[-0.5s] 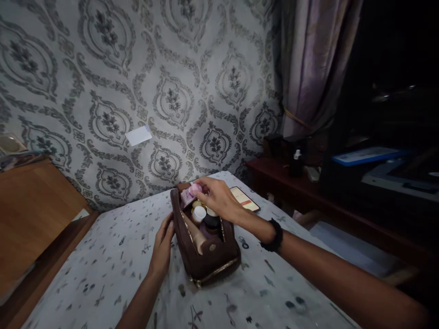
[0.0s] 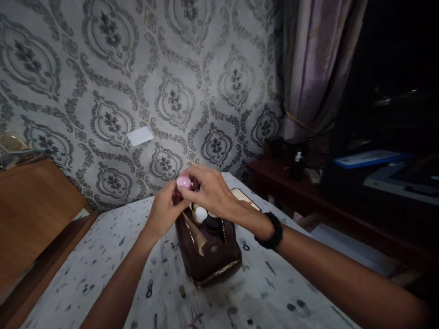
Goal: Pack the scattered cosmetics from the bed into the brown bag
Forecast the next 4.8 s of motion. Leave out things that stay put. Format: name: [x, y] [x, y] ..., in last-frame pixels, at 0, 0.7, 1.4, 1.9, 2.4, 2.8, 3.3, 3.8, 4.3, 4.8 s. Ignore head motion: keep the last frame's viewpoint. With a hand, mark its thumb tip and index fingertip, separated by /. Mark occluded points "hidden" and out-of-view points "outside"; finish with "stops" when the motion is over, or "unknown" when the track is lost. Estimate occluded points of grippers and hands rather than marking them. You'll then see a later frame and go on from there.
pink and white cosmetic tube: [187, 184] [189, 190] [199, 185] [195, 190] [192, 194] [193, 194] [195, 197] [194, 196] stops
left hand: [190, 196]/[187, 185] [188, 193]/[183, 188] [172, 196]/[171, 190] [175, 204]/[175, 195] [176, 205]/[175, 197] [176, 206]/[177, 195] [191, 203]/[193, 201] [196, 201]/[198, 199] [191, 195]/[193, 196] [194, 197]/[195, 193]
right hand: [183, 183]/[182, 183] [199, 188]/[200, 182] [206, 181]/[208, 180] [205, 186]/[204, 185] [201, 189]/[199, 188] [202, 190]/[198, 190] [203, 190]/[196, 192] [203, 189]/[198, 191] [194, 184]/[198, 192] [192, 182]/[197, 190]

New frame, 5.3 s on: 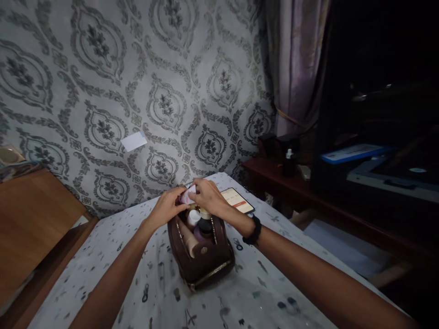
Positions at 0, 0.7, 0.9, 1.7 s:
pink and white cosmetic tube: [188, 195] [190, 194] [195, 186] [197, 187]
left hand: [189, 205]/[191, 192] [171, 202]/[177, 195] [180, 201]/[188, 197] [186, 204]/[193, 196]
right hand: [191, 193]/[189, 188] [197, 190]/[192, 189] [202, 185]/[198, 182] [203, 185]/[200, 183]

